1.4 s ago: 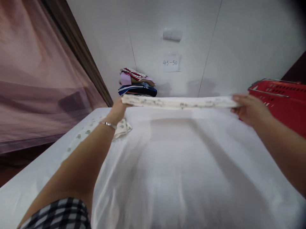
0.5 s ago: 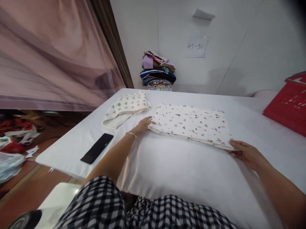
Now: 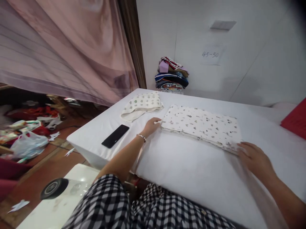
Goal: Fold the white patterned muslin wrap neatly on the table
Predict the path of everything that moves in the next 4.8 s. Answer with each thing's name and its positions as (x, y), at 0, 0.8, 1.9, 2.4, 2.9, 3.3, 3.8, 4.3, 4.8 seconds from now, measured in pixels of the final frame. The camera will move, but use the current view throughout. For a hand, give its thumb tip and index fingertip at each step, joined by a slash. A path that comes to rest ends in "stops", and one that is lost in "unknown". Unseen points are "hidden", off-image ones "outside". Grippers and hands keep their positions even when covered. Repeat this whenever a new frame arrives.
left hand: (159, 124)/(162, 121) (180, 130)/(181, 130) (182, 131)/(182, 133) (183, 130)/(183, 133) (182, 130)/(182, 132) (180, 131)/(182, 131) (179, 130)/(181, 132) (182, 132)/(182, 133) (182, 132)/(182, 133)
right hand: (237, 149)/(235, 146) (195, 134)/(192, 135) stops

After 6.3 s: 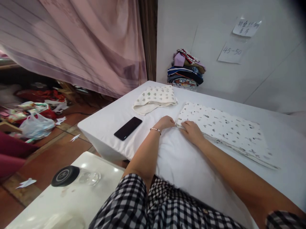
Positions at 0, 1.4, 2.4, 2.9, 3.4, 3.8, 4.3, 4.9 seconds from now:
right hand: (182, 128)/(180, 125) (180, 125)/(180, 127) (181, 124)/(182, 127) (182, 123)/(184, 126) (182, 124)/(182, 126) (182, 122)/(182, 127) (183, 120)/(182, 124) (180, 123)/(182, 126)

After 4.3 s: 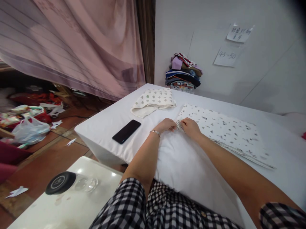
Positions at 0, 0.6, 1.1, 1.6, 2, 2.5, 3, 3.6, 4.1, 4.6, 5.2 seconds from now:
left hand: (176, 126)/(175, 128) (175, 126)/(175, 128) (176, 124)/(175, 126) (177, 125)/(172, 127) (177, 124)/(174, 124) (176, 122)/(175, 121) (176, 128)/(173, 127) (177, 123)/(176, 121) stops

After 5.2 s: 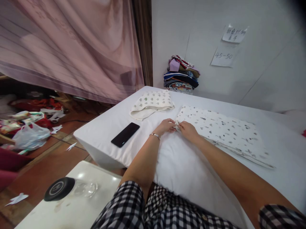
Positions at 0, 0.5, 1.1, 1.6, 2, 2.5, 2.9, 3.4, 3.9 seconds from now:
white muslin wrap with small dark prints: (218, 130) (217, 130) (217, 130) (218, 130) (218, 130) (217, 129) (215, 128) (212, 126) (210, 125)
right hand: (179, 126)/(179, 130) (177, 126)/(178, 129) (178, 124)/(177, 128) (178, 127)/(175, 129) (181, 131)/(176, 128) (219, 147)/(213, 141) (301, 175)/(290, 171) (273, 167)/(272, 164) (267, 159)/(269, 160)

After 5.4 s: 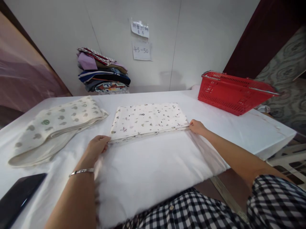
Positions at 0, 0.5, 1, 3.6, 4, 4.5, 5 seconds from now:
white muslin wrap with small dark prints: (149, 120) (149, 121) (149, 121) (154, 112) (157, 116) (157, 121) (156, 121)
left hand: (111, 137)/(108, 140) (111, 138)/(109, 139) (111, 137)/(109, 139) (116, 127)/(116, 126) (114, 136)/(112, 136) (116, 144)/(115, 145) (144, 140)/(145, 136)

